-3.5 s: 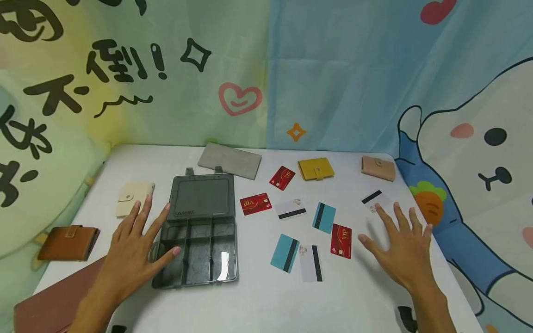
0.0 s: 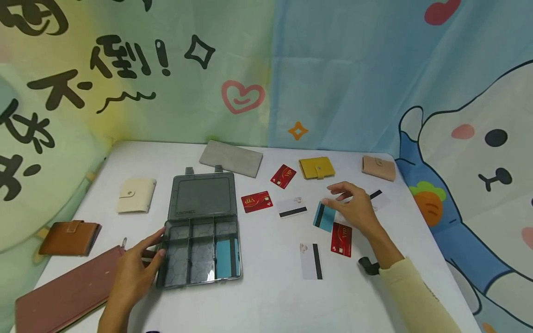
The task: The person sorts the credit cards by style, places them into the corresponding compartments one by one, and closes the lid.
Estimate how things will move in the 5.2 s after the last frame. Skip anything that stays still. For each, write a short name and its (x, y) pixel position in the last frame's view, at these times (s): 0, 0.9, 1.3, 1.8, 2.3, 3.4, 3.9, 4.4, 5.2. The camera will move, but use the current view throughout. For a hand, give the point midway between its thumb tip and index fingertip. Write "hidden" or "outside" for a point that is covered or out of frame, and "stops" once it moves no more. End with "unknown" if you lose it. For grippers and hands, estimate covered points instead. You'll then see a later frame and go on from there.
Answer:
white card with black stripe: (378, 199) (375, 199) (367, 197) (317, 200) (243, 235) (203, 264) stops
red VIP card: (283, 177) (283, 177) (283, 177) (283, 177) (283, 177) (283, 177) (283, 176) (279, 180) (248, 200)
right hand: (331, 193) (382, 199) (377, 190) (327, 187) (256, 217) (251, 198) (288, 170) (289, 177) (258, 185)

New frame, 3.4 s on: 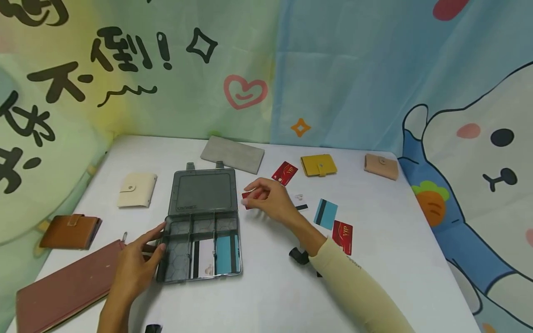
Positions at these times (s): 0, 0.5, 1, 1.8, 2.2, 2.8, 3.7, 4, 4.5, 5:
red VIP card: (285, 173) (284, 174) (281, 177) (249, 197) (202, 233) (177, 262) stops
red VIP card: (250, 199) (250, 199) (250, 199) (250, 199) (250, 199) (250, 199) (257, 197) (255, 198) (258, 199) (231, 208)
right hand: (252, 195) (290, 168) (290, 174) (259, 182) (216, 214) (199, 230) (257, 198) (258, 201) (261, 188) (242, 192)

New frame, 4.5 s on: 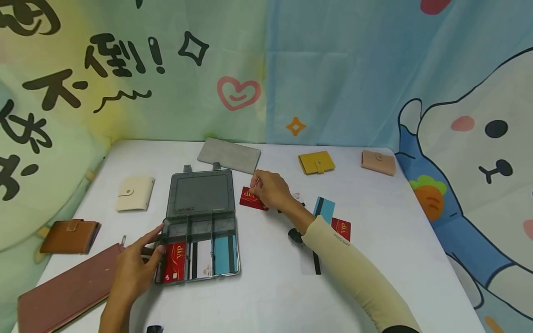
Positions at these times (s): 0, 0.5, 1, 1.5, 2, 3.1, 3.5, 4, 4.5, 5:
blue card with black stripe: (324, 210) (324, 210) (324, 210) (324, 210) (324, 210) (319, 219) (317, 219) (285, 222) (231, 241) (227, 255)
red VIP card: (254, 199) (227, 209) (184, 252) (175, 262) stops
right hand: (258, 188) (238, 192) (199, 235) (208, 234) (270, 215) (328, 210) (326, 209) (293, 206) (239, 224) (255, 218)

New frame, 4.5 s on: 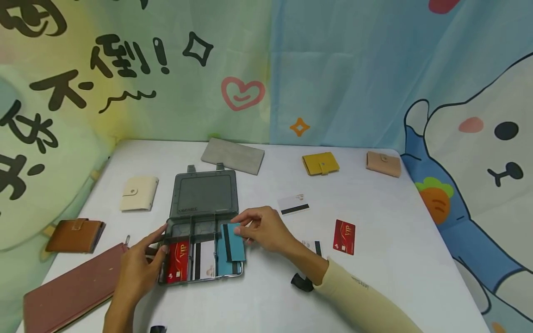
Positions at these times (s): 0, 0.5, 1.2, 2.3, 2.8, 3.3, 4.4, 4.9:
blue card with black stripe: (234, 242) (230, 256) stops
white card with black stripe: (294, 203) (294, 203) (289, 206) (220, 245) (204, 260) stops
white card with black stripe: (312, 247) (312, 247) (312, 247) (312, 247) (312, 247) hidden (297, 261) (252, 247)
right hand: (243, 225) (258, 219) (292, 207) (232, 227) (232, 240) (290, 242) (305, 246) (263, 234)

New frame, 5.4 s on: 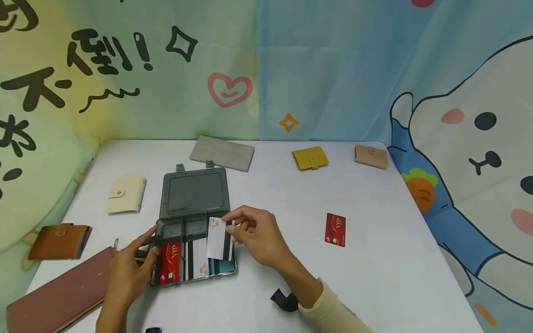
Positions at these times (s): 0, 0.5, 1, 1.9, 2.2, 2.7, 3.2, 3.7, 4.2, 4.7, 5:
white card with black stripe: (221, 239) (198, 250) (197, 259) stops
red VIP card: (335, 229) (335, 229) (335, 229) (336, 229) (337, 229) (332, 235) (302, 241) (246, 238) (173, 260) (179, 259) (179, 259)
right hand: (232, 224) (210, 243) (204, 251) (307, 219) (338, 220) (337, 227) (307, 224) (253, 217) (186, 239) (202, 221) (230, 188)

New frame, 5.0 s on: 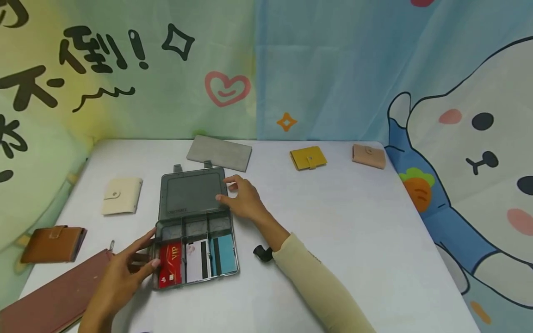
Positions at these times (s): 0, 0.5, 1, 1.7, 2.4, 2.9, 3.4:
gray plastic compartment box: (195, 228) (201, 226) (201, 222) (210, 241) (210, 231) (213, 228) (233, 218)
left hand: (170, 241) (177, 246) (181, 244) (179, 239) (204, 243) (207, 238) (223, 229)
right hand: (227, 189) (234, 180) (240, 171) (238, 244) (237, 236) (238, 235) (252, 228)

